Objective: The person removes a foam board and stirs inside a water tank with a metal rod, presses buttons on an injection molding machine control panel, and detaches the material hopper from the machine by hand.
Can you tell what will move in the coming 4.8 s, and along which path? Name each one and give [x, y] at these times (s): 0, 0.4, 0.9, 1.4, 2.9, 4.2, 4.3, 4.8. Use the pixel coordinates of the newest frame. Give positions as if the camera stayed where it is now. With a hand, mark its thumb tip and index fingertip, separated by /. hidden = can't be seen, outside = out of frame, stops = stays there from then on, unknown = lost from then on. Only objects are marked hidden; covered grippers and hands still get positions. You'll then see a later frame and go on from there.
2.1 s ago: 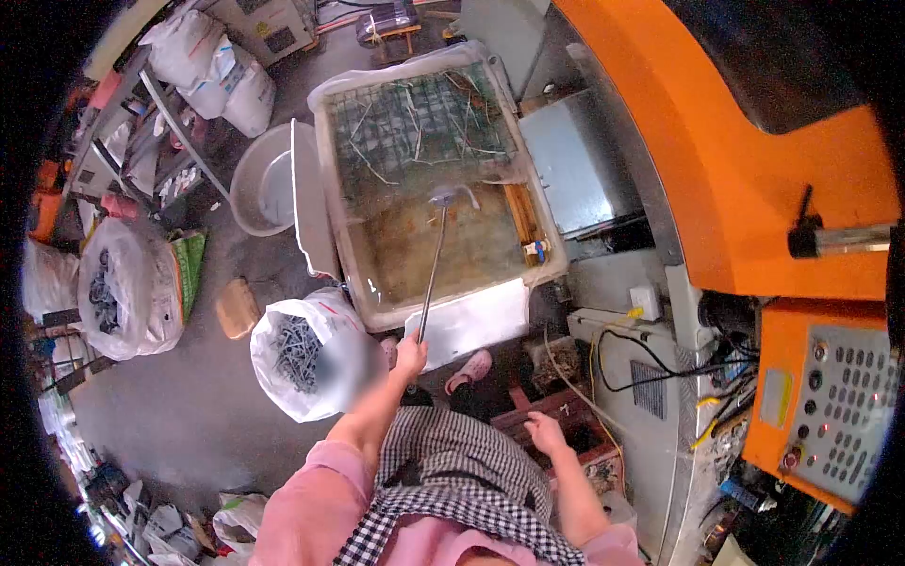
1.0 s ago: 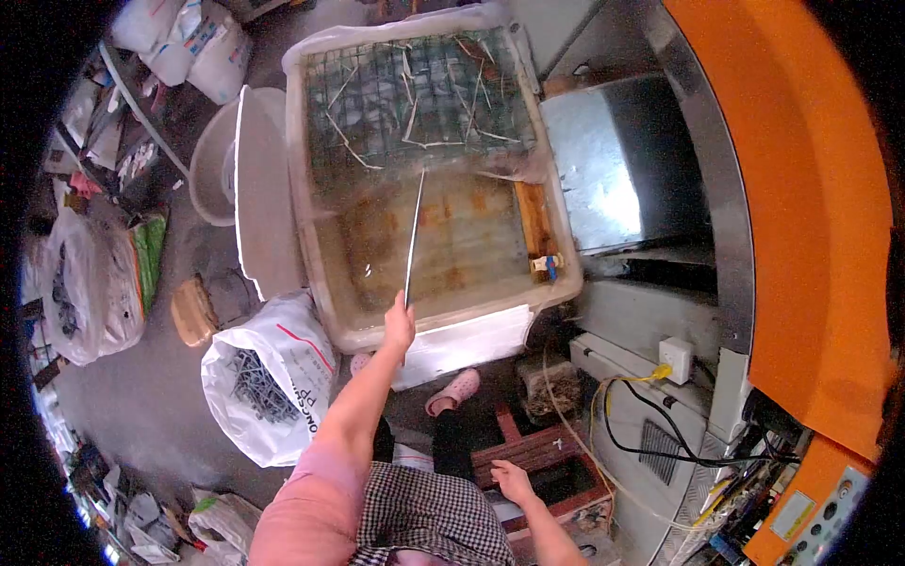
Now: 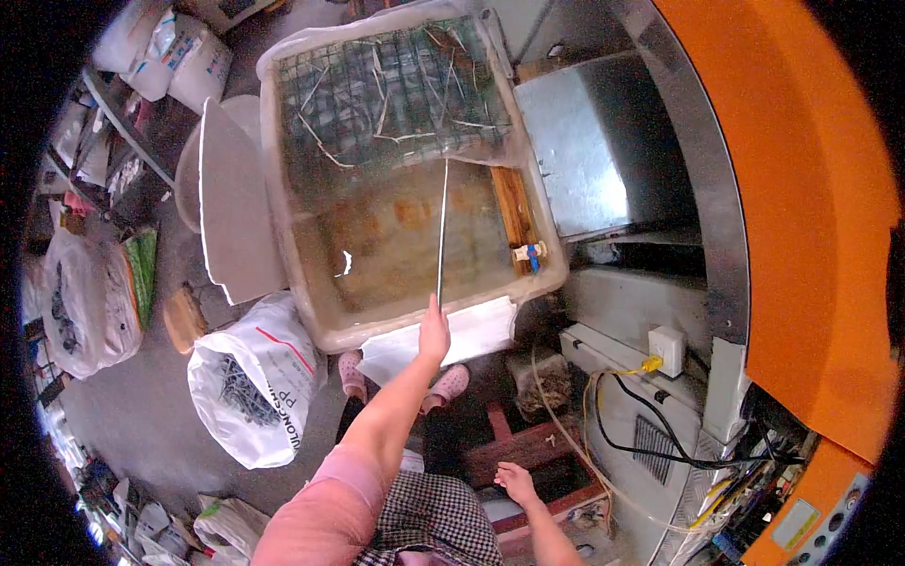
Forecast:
long metal rod: [443, 238] [442, 227] [442, 239] [448, 217] [392, 304] [376, 261] [377, 259] [371, 255]
left hand: [443, 314]/[432, 294] [437, 294]/[430, 274] [434, 316]/[427, 296] [439, 283]/[432, 261] [410, 407]/[399, 389] [371, 475]/[364, 460] [371, 473]/[365, 460] [374, 463]/[369, 450]
right hand: [500, 471]/[498, 466] [499, 467]/[498, 461] [495, 461]/[494, 454] [489, 459]/[489, 453] [419, 413]/[410, 405] [422, 335]/[425, 326] [421, 334]/[424, 326] [411, 317]/[412, 311]

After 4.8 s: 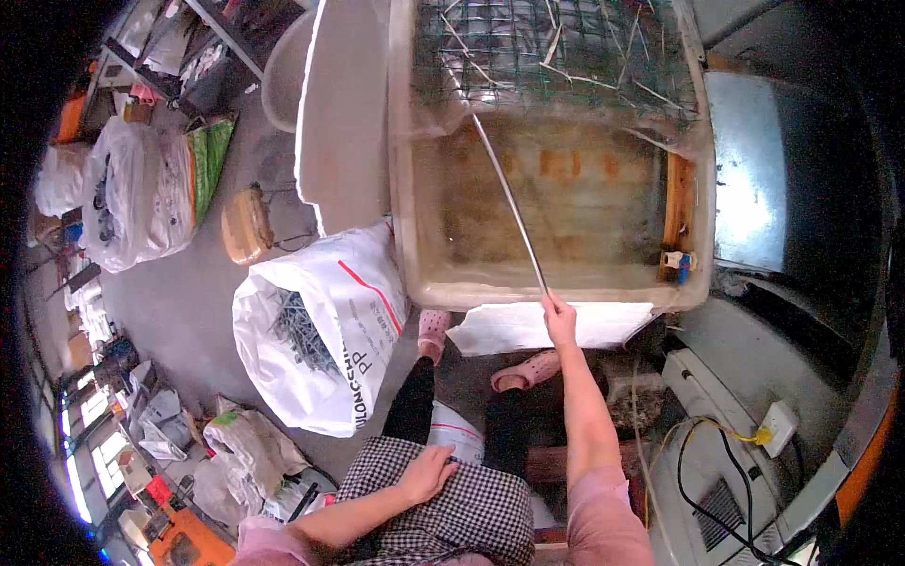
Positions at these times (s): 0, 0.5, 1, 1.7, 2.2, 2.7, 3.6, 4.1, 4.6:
long metal rod: [513, 207] [518, 199] [518, 177] [544, 203] [549, 196] [540, 204] [539, 200] [540, 174] [550, 190]
left hand: [454, 467]/[452, 449] [456, 466]/[456, 445] [454, 467]/[455, 448] [450, 468]/[452, 450] [449, 471]/[450, 458] [442, 468]/[443, 454] [439, 466]/[439, 453] [441, 463]/[442, 449] [434, 458]/[434, 446]
right hand: [543, 298]/[544, 290] [555, 286]/[556, 277] [535, 236]/[539, 227] [567, 299]/[573, 286] [573, 285]/[577, 273] [570, 299]/[574, 286] [582, 292]/[585, 279] [563, 236]/[571, 227] [570, 266]/[577, 255]

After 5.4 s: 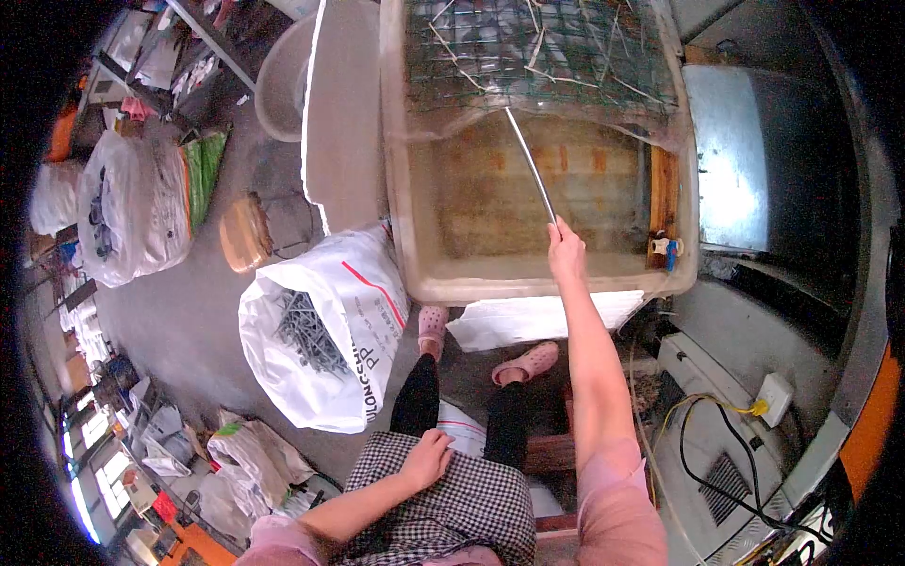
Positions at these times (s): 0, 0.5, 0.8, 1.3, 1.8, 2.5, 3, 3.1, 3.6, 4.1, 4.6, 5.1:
long metal rod: [533, 168] [532, 188] [518, 176] [535, 190] [535, 186] [559, 209] [541, 173] [542, 171] [599, 268] [581, 210] [568, 234] [558, 191]
left hand: [451, 452]/[451, 440] [449, 450]/[450, 438] [452, 450]/[453, 437] [454, 449]/[456, 436] [458, 447]/[460, 433] [447, 451]/[448, 437] [461, 453]/[463, 439] [459, 452]/[459, 440] [448, 469]/[449, 458] [458, 465]/[458, 453] [438, 466]/[438, 454] [443, 452]/[443, 439]
right hand: [554, 229]/[559, 223] [557, 267]/[561, 256] [545, 243]/[549, 231] [575, 260]/[580, 246] [558, 252]/[563, 242] [586, 309]/[590, 295] [556, 236]/[559, 226] [557, 233]/[561, 222] [632, 407]/[639, 389] [601, 308]/[604, 295] [597, 348]/[601, 335] [574, 268]/[577, 259]

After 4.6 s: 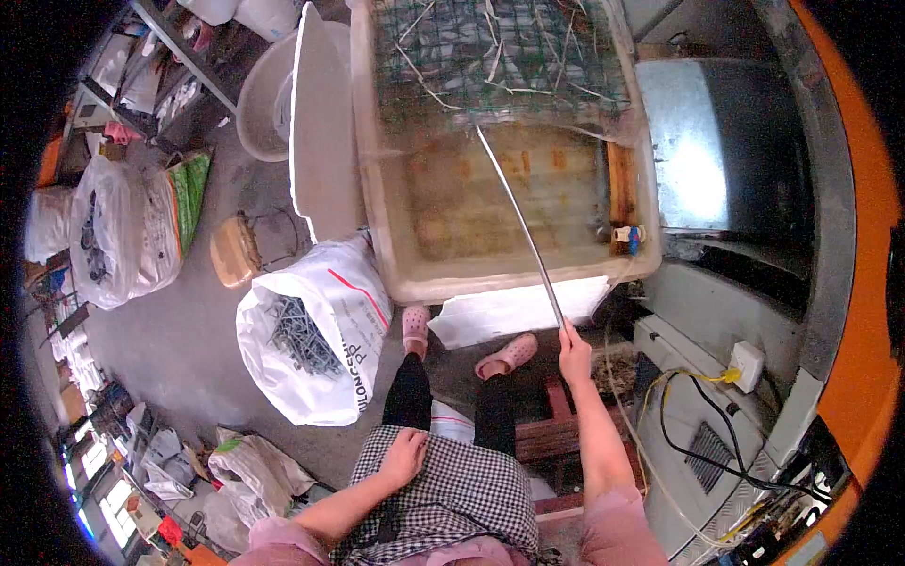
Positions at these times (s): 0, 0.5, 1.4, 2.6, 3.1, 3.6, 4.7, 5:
long metal rod: [527, 229] [517, 191] [523, 180] [593, 184] [593, 211] [563, 194] [599, 187] [600, 181]
left hand: [426, 447]/[426, 436] [430, 435]/[429, 422] [431, 436]/[431, 424] [443, 428]/[445, 415] [434, 434]/[435, 422] [434, 437]/[435, 425] [437, 430]/[437, 417] [435, 429]/[436, 415]
right hand: [563, 329]/[566, 317] [536, 259]/[539, 251] [537, 243]/[540, 235] [590, 238]/[593, 234] [592, 285]/[596, 276] [576, 265]/[579, 260] [600, 254]/[604, 248] [599, 241]/[603, 234]

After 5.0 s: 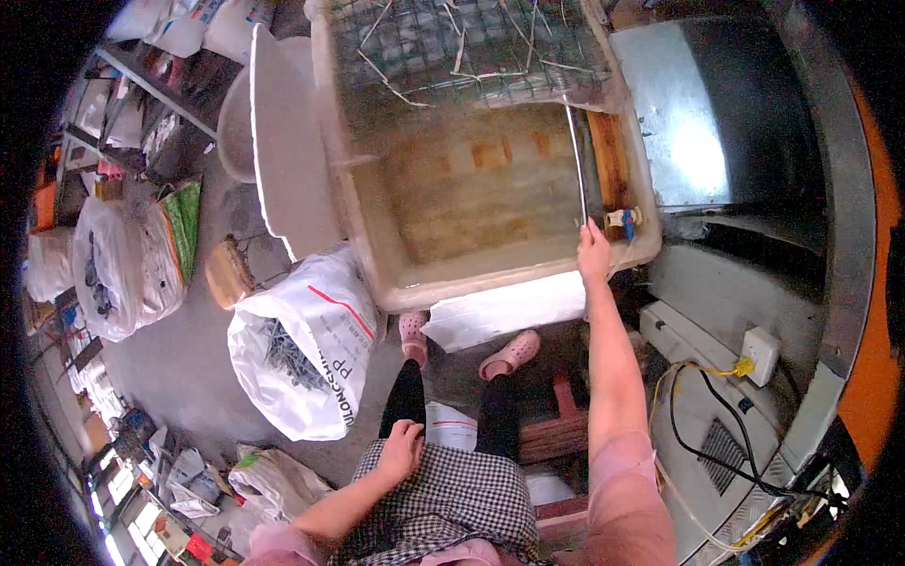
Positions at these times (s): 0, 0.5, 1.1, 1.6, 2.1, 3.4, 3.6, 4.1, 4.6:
long metal rod: [578, 163] [495, 319] [342, 456] hidden hidden [501, 390] [505, 374] [435, 455] [442, 436]
gray molded plastic part: hidden hidden hidden hidden hidden hidden [629, 339] [611, 450] [581, 400]
left hand: [421, 442]/[420, 427] [442, 478]/[425, 439] [273, 480]/[275, 464] [323, 423]/[323, 404] [330, 381]/[331, 367] [411, 459]/[399, 443] [434, 438]/[416, 424] [349, 510]/[347, 492] [372, 487]/[361, 478]
right hand: [584, 229]/[588, 221] [473, 362]/[465, 363] outside/[628, 552] outside [588, 534]/[605, 514] [570, 526]/[585, 508] [567, 524]/[580, 509] [568, 521]/[577, 508] [578, 514]/[587, 499]

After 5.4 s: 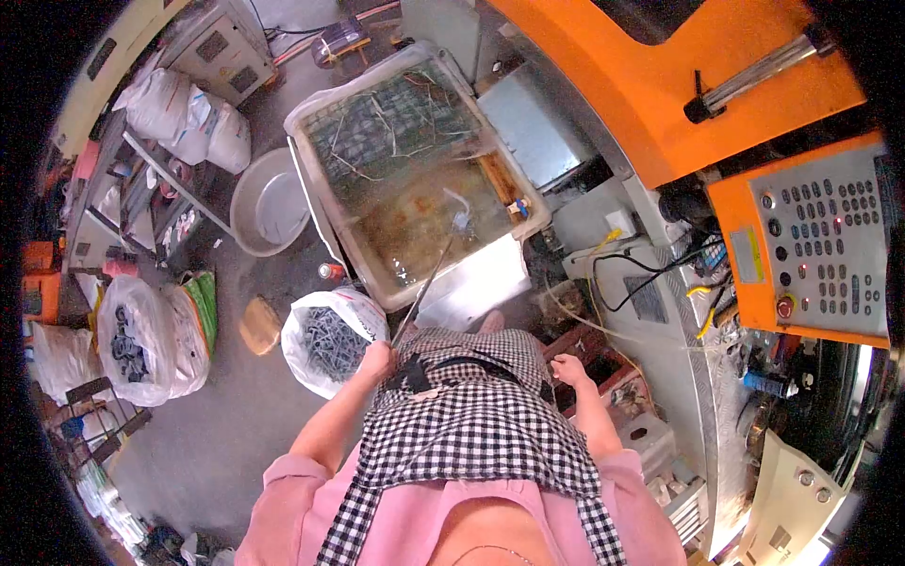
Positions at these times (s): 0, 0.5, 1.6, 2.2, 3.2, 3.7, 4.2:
long metal rod: [423, 291] [430, 284] [411, 246] [408, 218] [425, 225] [425, 203] [430, 225]
gray molded plastic part: [461, 219] [459, 217] [424, 190] hidden hidden hidden hidden
left hand: [395, 352]/[390, 353] [397, 348]/[395, 350] [408, 292]/[400, 298] [411, 256]/[408, 262] [430, 273]/[428, 276] [431, 243]/[429, 244] [438, 293]/[432, 287]

